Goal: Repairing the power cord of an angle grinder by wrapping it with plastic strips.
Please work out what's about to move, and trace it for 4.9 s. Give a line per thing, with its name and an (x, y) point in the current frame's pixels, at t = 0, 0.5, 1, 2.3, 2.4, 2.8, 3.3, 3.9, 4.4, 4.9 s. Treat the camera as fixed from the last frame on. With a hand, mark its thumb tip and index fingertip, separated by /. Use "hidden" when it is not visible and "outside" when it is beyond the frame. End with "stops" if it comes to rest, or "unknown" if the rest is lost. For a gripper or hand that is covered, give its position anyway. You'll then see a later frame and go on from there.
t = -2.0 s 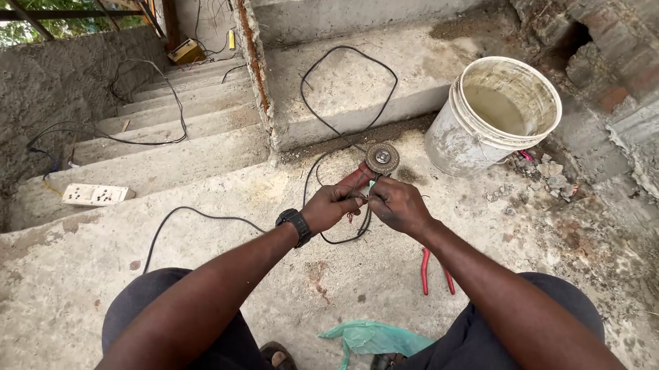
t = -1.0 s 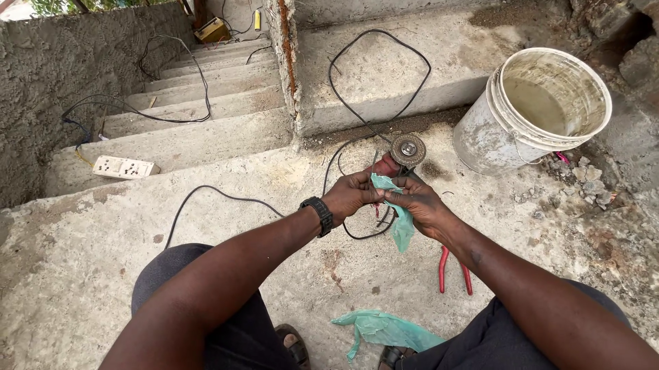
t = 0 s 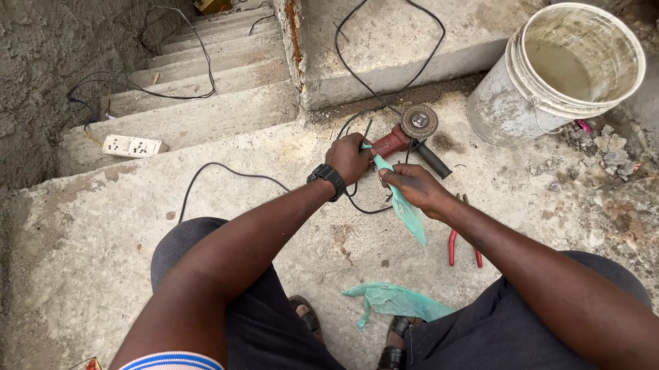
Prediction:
small green plastic strip: (399, 201) (398, 138) (386, 167) (410, 168) (403, 157) (393, 157) (401, 142) (406, 175) (387, 151) (392, 141)
black power cord: (364, 154) (375, 166) (372, 154) (377, 153) (381, 152) (379, 154) (379, 156) (368, 151) (371, 149) (378, 159)
left hand: (375, 151)/(367, 153) (383, 170)/(379, 168) (380, 156)/(372, 151) (386, 153)/(386, 148) (387, 159)/(390, 153) (388, 151)/(384, 147) (392, 163)/(388, 158) (379, 150)/(374, 147) (383, 145)/(380, 141) (391, 163)/(385, 160)
right hand: (382, 176)/(382, 185) (415, 132)/(400, 127) (384, 178)/(382, 187) (407, 138)/(395, 140) (414, 132)/(399, 131) (391, 168)/(387, 168) (405, 138)/(390, 139) (388, 152)/(381, 153) (389, 164)/(388, 166) (409, 137)/(395, 139)

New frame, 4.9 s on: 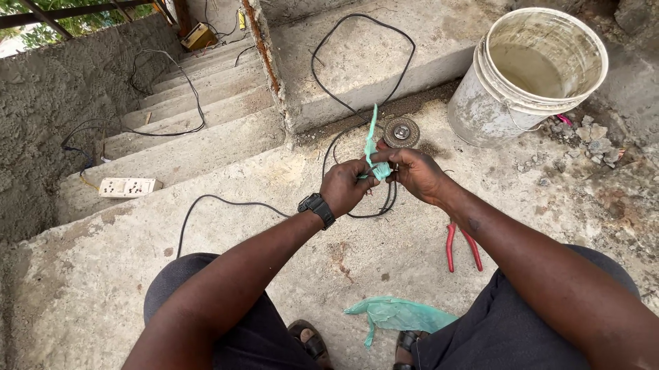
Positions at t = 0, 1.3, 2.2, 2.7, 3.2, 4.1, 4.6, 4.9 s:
small green plastic strip: (375, 159) (352, 168) (363, 170) (381, 180) (372, 165) (383, 173) (374, 161) (373, 167)
black power cord: (364, 178) (351, 170) (354, 160) (365, 176) (359, 171) (366, 176) (359, 162) (362, 168)
left hand: (377, 181)/(370, 179) (363, 170)/(357, 167) (358, 163)/(352, 148) (378, 187)/(370, 175) (365, 170)/(362, 166) (376, 183)/(375, 176) (367, 163)/(356, 168) (372, 171)/(360, 172)
right hand: (390, 155)/(377, 157) (375, 181)/(363, 178) (370, 183)/(370, 174) (380, 171)/(382, 170) (375, 181)/(373, 184) (383, 163)/(385, 162) (373, 178)/(374, 177) (378, 174)/(382, 163)

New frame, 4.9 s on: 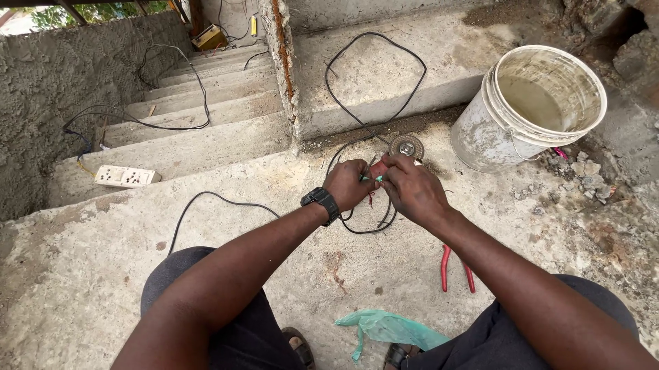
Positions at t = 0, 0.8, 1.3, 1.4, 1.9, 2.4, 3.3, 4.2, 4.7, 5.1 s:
small green plastic strip: (378, 178) (368, 188) (376, 217) (378, 217) (363, 211) (376, 210) (380, 199) (374, 193) (371, 195) (369, 198)
black power cord: (367, 178) (363, 192) (359, 214) (359, 213) (357, 214) (363, 206) (362, 193) stops
left hand: (377, 182)/(365, 182) (365, 194)/(364, 188) (362, 209)/(357, 209) (363, 206)/(362, 207) (364, 202)/(363, 205) (368, 201)/(371, 196) (372, 199)/(369, 188) (370, 189)/(366, 189) (368, 191)/(364, 190) (367, 191)/(368, 186)
right hand: (383, 185)/(387, 175) (373, 211)/(376, 205) (369, 220)/(374, 215) (369, 218)/(375, 213) (368, 223)/(373, 213) (370, 209)/(369, 203) (377, 192)/(376, 192) (378, 187)/(379, 170) (376, 191)/(375, 174) (376, 189)/(373, 179)

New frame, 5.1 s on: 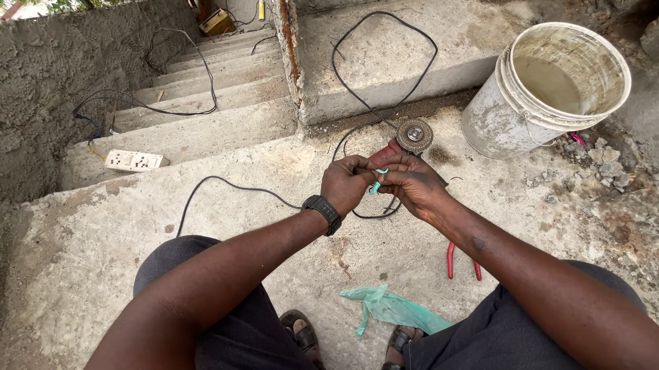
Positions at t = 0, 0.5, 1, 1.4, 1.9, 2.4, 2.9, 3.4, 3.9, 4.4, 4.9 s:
small green plastic strip: (376, 183) (373, 181) (375, 182) (375, 182) (373, 176) (377, 180) (379, 179) (376, 176) (382, 170) (387, 175) (387, 175)
left hand: (374, 176)/(375, 171) (370, 171)/(373, 167) (370, 168)/(371, 163) (371, 171)/(369, 180) (370, 168)/(370, 177) (376, 167)/(370, 177) (374, 170)/(367, 181) (369, 171)/(365, 176) (379, 162)/(376, 168) (386, 166)/(384, 172) (381, 166)/(384, 169)
right hand: (383, 174)/(381, 164) (382, 174)/(386, 158) (384, 173)/(393, 152) (380, 174)/(389, 148) (378, 176)/(380, 171) (383, 175)/(387, 172) (392, 182)/(396, 177) (394, 185)/(398, 183) (396, 168)/(393, 168) (391, 166)/(391, 162) (392, 164)/(391, 161)

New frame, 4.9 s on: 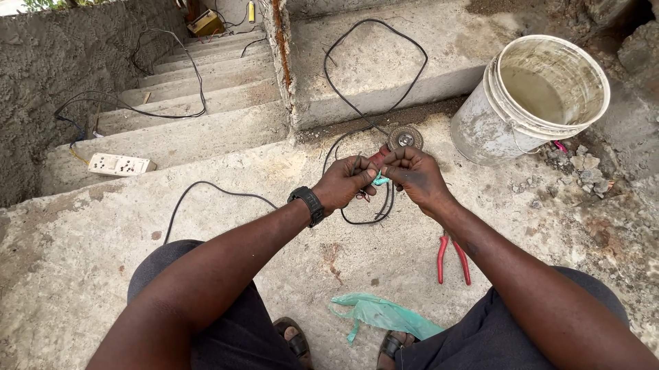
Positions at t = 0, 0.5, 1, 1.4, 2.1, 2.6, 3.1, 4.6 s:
small green plastic strip: (380, 179) (381, 173) (357, 153) (361, 157) (359, 166) (357, 163) (370, 169) (360, 159)
large green plastic strip: (383, 313) (383, 313) (383, 313) (383, 313) (383, 313) (383, 313) (383, 313) (382, 200)
black power cord: (368, 176) (368, 178) (351, 177) (355, 180) (360, 180) (360, 177) (367, 178) (353, 173)
left hand: (374, 171)/(377, 173) (373, 179)/(377, 168) (357, 166)/(355, 153) (358, 169)/(356, 156) (371, 182)/(371, 180) (368, 174)/(366, 176) (375, 180)/(377, 178) (374, 167)/(374, 167)
right hand: (385, 168)/(384, 165) (390, 164)/(386, 159) (367, 199)/(370, 186) (373, 189)/(375, 186) (379, 184)/(381, 180) (379, 185)/(377, 174) (385, 183)/(380, 171) (390, 181)/(383, 176)

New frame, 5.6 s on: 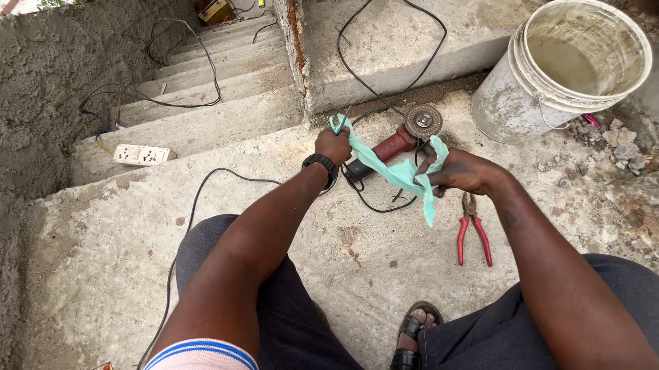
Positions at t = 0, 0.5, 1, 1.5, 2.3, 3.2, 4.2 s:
small green plastic strip: (338, 124) (322, 125) (326, 131) (375, 137) (366, 137) (367, 147) (384, 145)
large green plastic strip: (393, 172) (440, 168) (481, 156) (645, 122) (431, 165) (381, 178) (389, 176)
black power cord: (340, 154) (336, 166) (338, 164) (368, 158) (368, 160) (366, 165) (378, 156)
left hand: (348, 126)/(348, 138) (332, 129)/(326, 140) (335, 137)/(325, 147) (384, 152)/(374, 158) (373, 139)/(383, 146) (373, 147)/(388, 156) (395, 152)/(395, 153)
right hand: (421, 177)/(417, 174) (565, 199)/(570, 201) (633, 157)/(642, 160) outside (415, 200)/(393, 185) (381, 214)/(372, 211) (403, 155)/(396, 157)

